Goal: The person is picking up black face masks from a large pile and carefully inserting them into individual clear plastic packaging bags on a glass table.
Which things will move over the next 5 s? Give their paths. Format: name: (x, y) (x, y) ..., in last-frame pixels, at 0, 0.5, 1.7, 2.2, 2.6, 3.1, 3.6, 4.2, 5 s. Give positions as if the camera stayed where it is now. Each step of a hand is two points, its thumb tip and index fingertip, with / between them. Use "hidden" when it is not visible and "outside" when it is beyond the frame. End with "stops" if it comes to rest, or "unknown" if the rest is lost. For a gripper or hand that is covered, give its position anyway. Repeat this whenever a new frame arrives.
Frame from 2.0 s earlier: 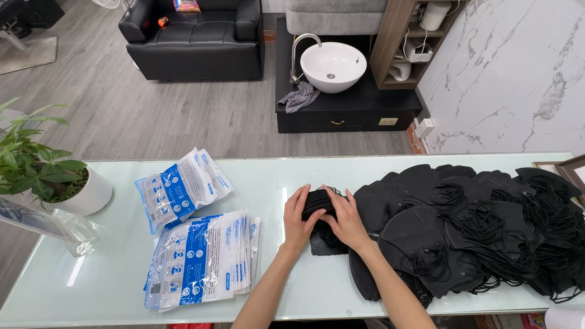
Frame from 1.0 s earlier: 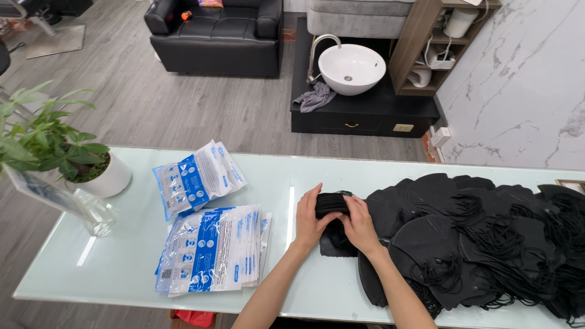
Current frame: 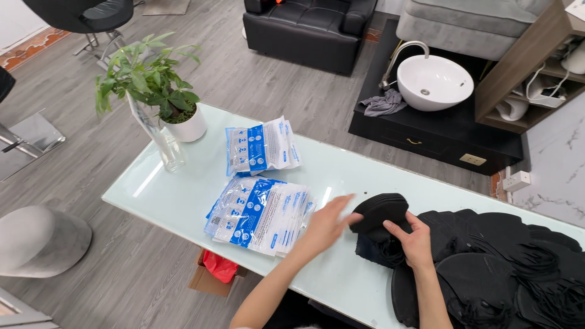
stack of black face masks: (380, 213) (384, 211) (385, 211) (434, 208) (419, 209) (392, 213) (393, 228) (432, 207) (399, 210)
blue and white plastic packaging bag: (256, 215) (257, 215) (302, 204) (360, 191) (348, 193) (364, 208) (378, 180) (359, 181) (352, 187)
left hand: (360, 217)/(353, 196) (292, 218)/(286, 214) (304, 212)/(298, 200) (341, 209)/(320, 196) (346, 195)/(333, 194) (374, 229)/(370, 216) (389, 222)/(390, 206) (357, 210)/(363, 204) (369, 204)/(367, 207)
right hand: (381, 222)/(390, 206) (388, 218)/(400, 204) (390, 218)/(401, 206) (439, 208)/(447, 203) (422, 205)/(432, 209) (403, 217)/(405, 219) (395, 214)/(381, 216) (431, 217)/(427, 211) (400, 212)/(408, 205)

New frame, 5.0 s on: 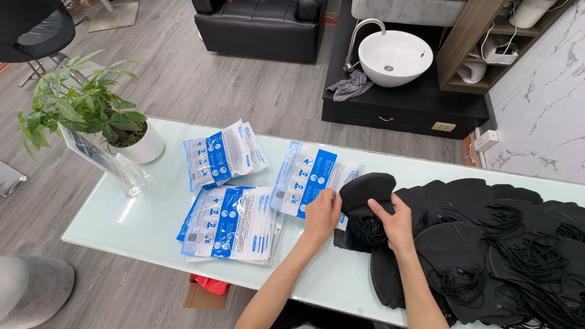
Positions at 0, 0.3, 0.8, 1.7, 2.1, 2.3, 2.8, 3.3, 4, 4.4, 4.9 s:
stack of black face masks: (367, 196) (366, 203) (362, 210) (365, 210) (368, 223) (368, 225) (368, 229) (357, 202) (348, 206) hidden hidden
blue and white plastic packaging bag: (316, 182) (323, 184) (320, 197) (326, 194) (339, 206) (351, 210) (344, 211) (354, 211) (347, 212) (341, 219) (340, 220)
left hand: (338, 195)/(337, 198) (350, 202)/(346, 208) (348, 202)/(344, 199) (355, 194)/(354, 185) (370, 212)/(370, 204) (388, 223)/(389, 215) (366, 196)/(365, 188) (346, 193)/(339, 182) (340, 216)/(336, 192) (333, 200)/(329, 201) (329, 198)/(329, 198)
right hand: (368, 198)/(376, 189) (357, 204)/(365, 195) (364, 203)/(374, 200) (365, 211)/(365, 196) (366, 210)/(367, 211) (363, 214)/(367, 213) (361, 222)/(361, 208) (364, 210)/(357, 198) (366, 227)/(347, 217) (360, 216)/(354, 212) (361, 210)/(372, 210)

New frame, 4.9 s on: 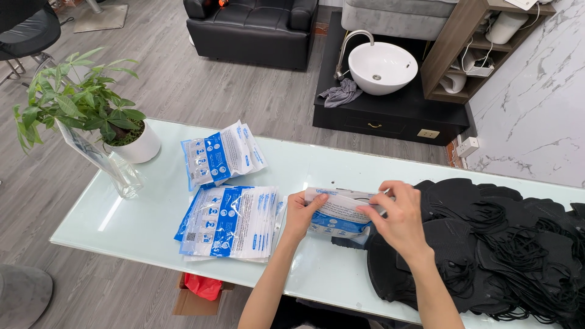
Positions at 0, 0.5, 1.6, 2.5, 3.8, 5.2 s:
blue and white plastic packaging bag: (341, 215) (343, 220) (346, 221) (346, 224) (350, 226) (345, 221)
left hand: (331, 193)/(330, 195) (334, 198)/(333, 199) (332, 197)/(333, 197) (339, 204)/(338, 201) (340, 204)/(344, 204) (336, 198)/(334, 197)
right hand: (362, 204)/(372, 205) (357, 219)/(355, 213) (381, 206)/(382, 206) (363, 211)/(366, 208) (348, 204)/(350, 207) (372, 207)/(374, 209)

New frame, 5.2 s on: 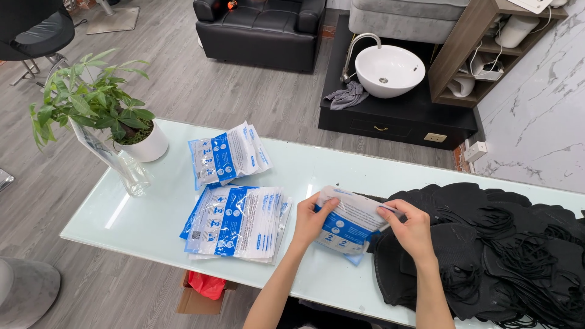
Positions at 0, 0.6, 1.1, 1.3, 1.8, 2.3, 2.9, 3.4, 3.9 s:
blue and white plastic packaging bag: (350, 223) (355, 189) (375, 215) (374, 210) (216, 145) (225, 144) stops
black folded face mask: (453, 252) (453, 252) (453, 252) (453, 252) (453, 252) (453, 252) (449, 250) (446, 248) (368, 205)
left hand: (341, 200)/(339, 199) (343, 209)/(326, 192) (348, 225)/(341, 209) (343, 224)/(341, 213) (198, 157)/(185, 156) (213, 162)/(199, 158) (359, 194)/(366, 197) (359, 194)/(365, 197) (339, 188)/(375, 185)
right hand: (377, 210)/(379, 212) (395, 203)/(394, 216) (397, 206)/(399, 201) (399, 202)/(397, 200) (392, 199)/(381, 199) (388, 209)/(381, 206) (453, 234)/(456, 222) (455, 232)/(461, 226) (383, 203)/(385, 196)

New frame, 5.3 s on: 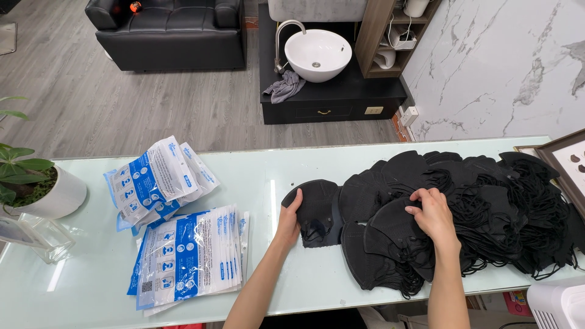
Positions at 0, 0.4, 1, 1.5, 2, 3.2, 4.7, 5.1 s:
black folded face mask: (312, 201) (312, 201) (301, 194) (282, 186) hidden hidden hidden hidden
black folded face mask: (399, 227) (398, 226) (376, 200) (305, 196) (301, 196) (304, 192) (302, 191) (300, 185)
black folded face mask: hidden hidden hidden (405, 225) (405, 225) (405, 225) (394, 225) (334, 205)
left hand: (302, 187)/(307, 188) (300, 187)/(306, 187) (292, 182)/(294, 182) (281, 178)/(286, 181) (257, 182)/(291, 176) (303, 188)/(298, 187) (299, 188)/(302, 191) (288, 184)/(304, 189)
right hand: (407, 209)/(411, 202) (407, 208)/(413, 205) (389, 188)/(393, 182) (327, 181)/(326, 176) (317, 180)/(317, 179) (345, 191)/(344, 174) (407, 207)/(412, 205) (355, 195)/(355, 185)

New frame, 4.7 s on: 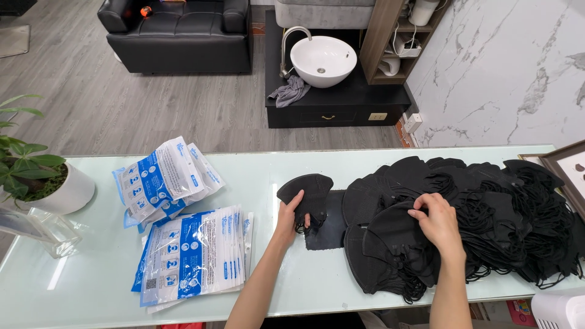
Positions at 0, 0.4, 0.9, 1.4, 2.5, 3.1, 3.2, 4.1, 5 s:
black folded face mask: (399, 230) (339, 208) (310, 197) (310, 198) (314, 197) (313, 194) (312, 193) hidden hidden
black folded face mask: hidden hidden (406, 229) (406, 229) (403, 231) (390, 213) (377, 210) (314, 196) (311, 198)
left hand: (304, 190)/(306, 194) (294, 186)/(309, 192) (269, 189)/(308, 184) (319, 201)/(307, 189) (319, 201)/(315, 192) (316, 196)/(314, 192) (315, 195)/(313, 192) (319, 205)/(312, 190) (314, 202)/(304, 191)
right hand: (412, 212)/(417, 210) (360, 199)/(360, 188) (329, 185)/(328, 180) (326, 183)/(320, 175) (412, 217)/(413, 203) (409, 204)/(414, 200) (398, 201)/(405, 195) (328, 183)/(334, 181) (370, 207)/(364, 196)

